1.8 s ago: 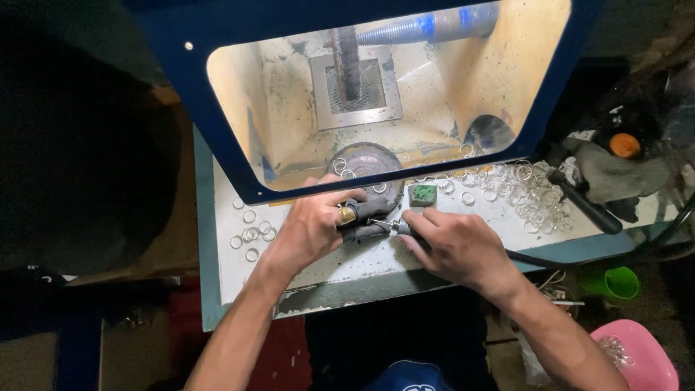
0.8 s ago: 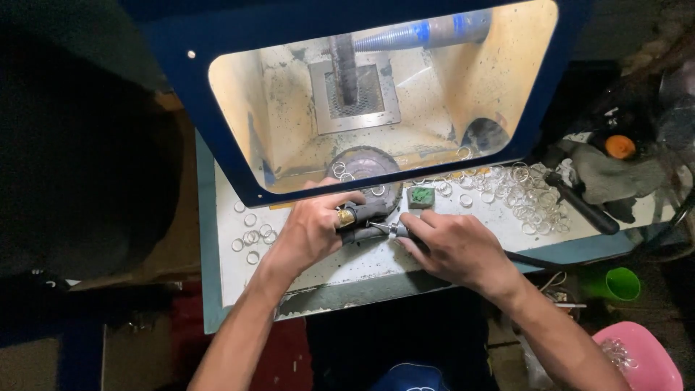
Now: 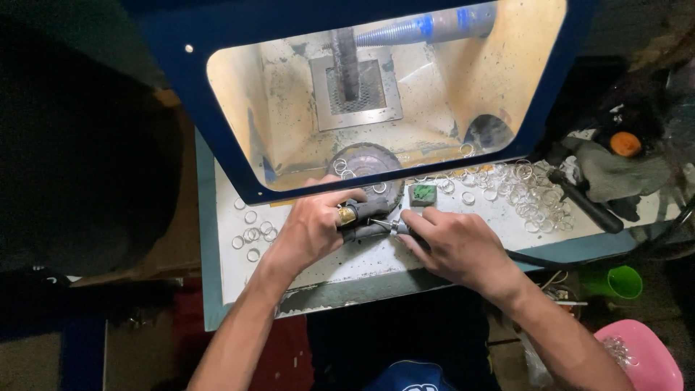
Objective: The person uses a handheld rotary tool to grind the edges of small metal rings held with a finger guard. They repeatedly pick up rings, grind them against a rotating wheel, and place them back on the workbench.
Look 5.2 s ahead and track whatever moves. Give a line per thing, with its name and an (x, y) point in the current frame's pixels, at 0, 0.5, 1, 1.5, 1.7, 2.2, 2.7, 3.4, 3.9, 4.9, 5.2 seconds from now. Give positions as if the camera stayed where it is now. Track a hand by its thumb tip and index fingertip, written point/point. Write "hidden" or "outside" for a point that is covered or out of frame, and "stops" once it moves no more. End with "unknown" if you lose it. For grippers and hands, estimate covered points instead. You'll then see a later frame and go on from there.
handheld rotary tool: (407, 229) (406, 228) (406, 229) (406, 229) (407, 228) (406, 227) (405, 228) (405, 228) (405, 226) (422, 231) (438, 230)
left hand: (362, 229)/(349, 227) (361, 229)/(347, 227) (359, 228)/(348, 228) (361, 230)/(350, 229) (354, 229)/(343, 228) (346, 223)/(346, 229) (350, 224)/(350, 225) (351, 228)/(352, 222) (344, 228)/(348, 224) (343, 226)/(359, 213) (345, 215)/(358, 210)
right hand: (407, 238)/(405, 216) (407, 237)/(407, 216) (407, 239)/(409, 220) (407, 239)/(407, 219) (408, 238)/(406, 215) (408, 238)/(407, 216) (407, 239)/(406, 217) (409, 239)/(404, 216) (406, 238)/(403, 216) (414, 242)/(415, 218) (428, 240)/(435, 217)

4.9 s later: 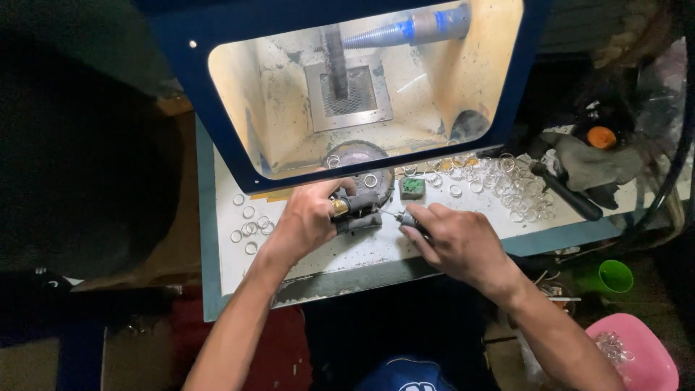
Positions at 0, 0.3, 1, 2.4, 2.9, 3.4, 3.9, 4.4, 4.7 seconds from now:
handheld rotary tool: (413, 220) (428, 220) (426, 219) (388, 187) (375, 183) (371, 188) (376, 187) stops
small silver ring: (371, 211) (370, 212) (306, 224) hidden hidden hidden hidden hidden hidden
small silver ring: (370, 180) (370, 180) (370, 180) (368, 183) (356, 179) (341, 178) (352, 181) stops
left hand: (339, 220)/(354, 207) (340, 210)/(353, 204) (291, 235)/(290, 217) (314, 284)/(276, 270) (379, 299)/(359, 283) (355, 315)/(349, 277) (329, 278)/(335, 273) (334, 222)/(345, 218) (348, 219)/(349, 215)
right hand: (406, 231)/(407, 209) (419, 228)/(426, 208) (418, 226)/(423, 206) (374, 197)/(392, 187) (367, 189)/(385, 187) (372, 205)/(365, 187) (364, 204)/(369, 179) (366, 206)/(375, 179) (364, 209)/(370, 183)

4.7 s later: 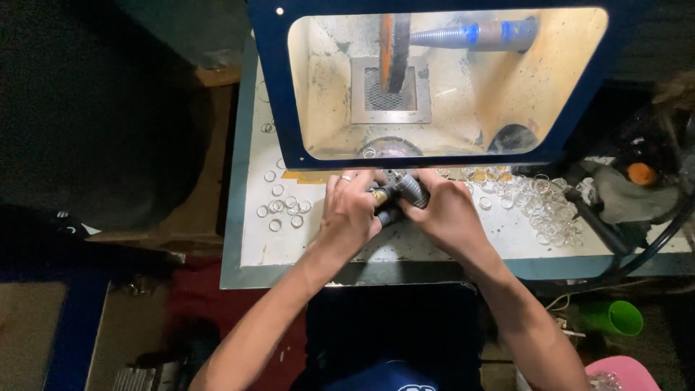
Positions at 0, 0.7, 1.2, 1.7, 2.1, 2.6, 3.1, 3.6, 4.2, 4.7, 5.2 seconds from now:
handheld rotary tool: (412, 189) (472, 218) (463, 216) (465, 217) (434, 222) (425, 217) stops
small silver ring: (389, 179) (407, 196) (409, 199) (403, 204) (397, 207) stops
left hand: (375, 213)/(377, 208) (398, 212)/(386, 208) (382, 210)/(384, 206) (385, 215)/(379, 203) (370, 204)/(375, 205) (367, 207)/(368, 206) (366, 212)/(367, 210) (367, 216)/(367, 210) (367, 215)/(365, 208) (389, 210)/(370, 205) (372, 206)/(363, 209)
right hand: (396, 205)/(405, 181) (463, 214)/(473, 206) (454, 217)/(464, 210) (454, 217)/(465, 209) (426, 228)/(432, 211) (421, 225)/(430, 211) (421, 225)/(426, 210) (423, 224)/(425, 205) stops

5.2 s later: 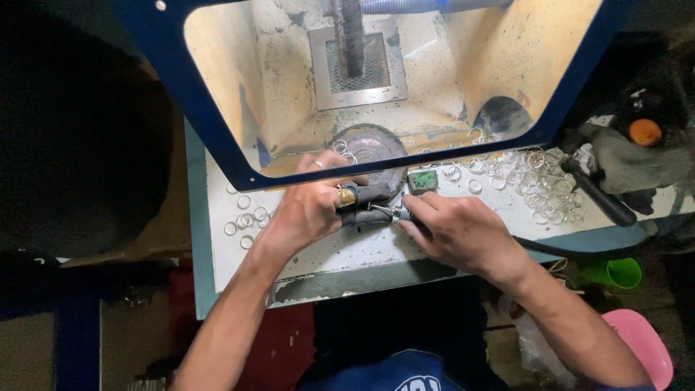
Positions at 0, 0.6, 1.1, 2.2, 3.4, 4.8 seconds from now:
handheld rotary tool: (408, 215) (407, 215) (407, 215) (407, 215) (405, 215) (456, 226)
left hand: (347, 210)/(337, 216) (344, 216)/(344, 212) (347, 216)/(343, 214) (349, 212)/(337, 214) (342, 206)/(338, 215) (334, 200)/(363, 197)
right hand: (404, 224)/(402, 199) (404, 225)/(403, 201) (403, 224)/(401, 198) (402, 223)/(401, 200) (402, 226)/(400, 201) (445, 242)/(448, 208)

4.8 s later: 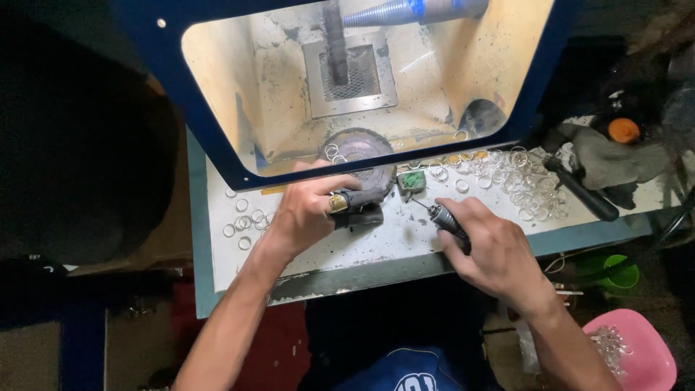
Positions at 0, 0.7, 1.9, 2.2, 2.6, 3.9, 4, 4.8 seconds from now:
handheld rotary tool: (445, 220) (447, 222) (443, 217) (447, 216) (446, 214) (402, 228) (398, 228) (404, 219)
small silver ring: (369, 206) (290, 225) hidden hidden hidden hidden hidden hidden
small silver ring: hidden (337, 160) (337, 160) (344, 158) (353, 156) (356, 204) (349, 206) (343, 198)
left hand: (330, 199)/(357, 195) (269, 237)/(272, 218) (305, 211)/(300, 214) (321, 200)/(327, 161) (319, 206)/(324, 202) (365, 265)/(369, 237) (364, 263)/(366, 235) (253, 273)/(250, 267)
right hand: (435, 236)/(438, 205) (452, 241)/(445, 193) (443, 234)/(442, 188) (441, 231)/(441, 190) (441, 230)/(439, 190) (385, 246)/(390, 219) (383, 248)/(386, 221) (389, 234)/(395, 208)

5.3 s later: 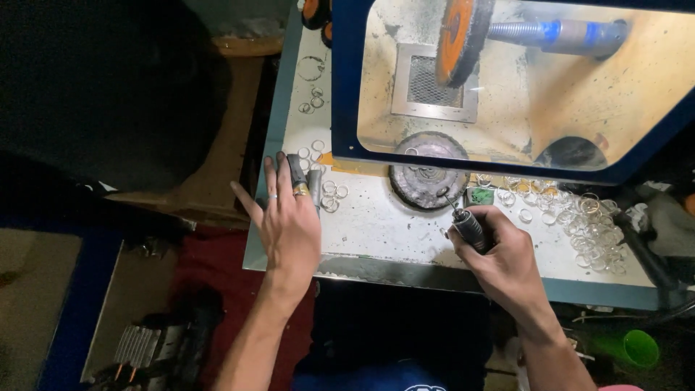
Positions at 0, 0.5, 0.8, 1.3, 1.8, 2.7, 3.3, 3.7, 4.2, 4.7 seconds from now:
handheld rotary tool: (470, 229) (470, 225) (469, 225) (472, 224) (475, 225) (477, 225) (468, 194) (451, 186) (450, 193) (511, 230)
small silver ring: (443, 192) (443, 192) (443, 192) (443, 192) (443, 192) (443, 192) (448, 210) (435, 195) (434, 195) (450, 203)
bunch of silver rings: (308, 157) (311, 120) (312, 106) (312, 102) (312, 102) (310, 94) (312, 90) (312, 90) (312, 90) hidden
left hand: (318, 185)/(308, 204) (311, 143)/(297, 135) (308, 137)/(301, 121) (310, 155)/(279, 148) (316, 255)/(311, 259) (311, 139)/(306, 123) (358, 210)/(341, 214) (389, 221)/(405, 210) (408, 212)/(413, 206) (412, 218)/(409, 217)
right hand: (450, 239)/(460, 214) (450, 237)/(461, 214) (451, 237)/(461, 214) (454, 236)/(463, 211) (454, 237)/(464, 214) (457, 237)/(467, 213) (448, 213)/(456, 193) (431, 195)/(443, 178) (431, 206)/(442, 183) (502, 228)/(508, 218)

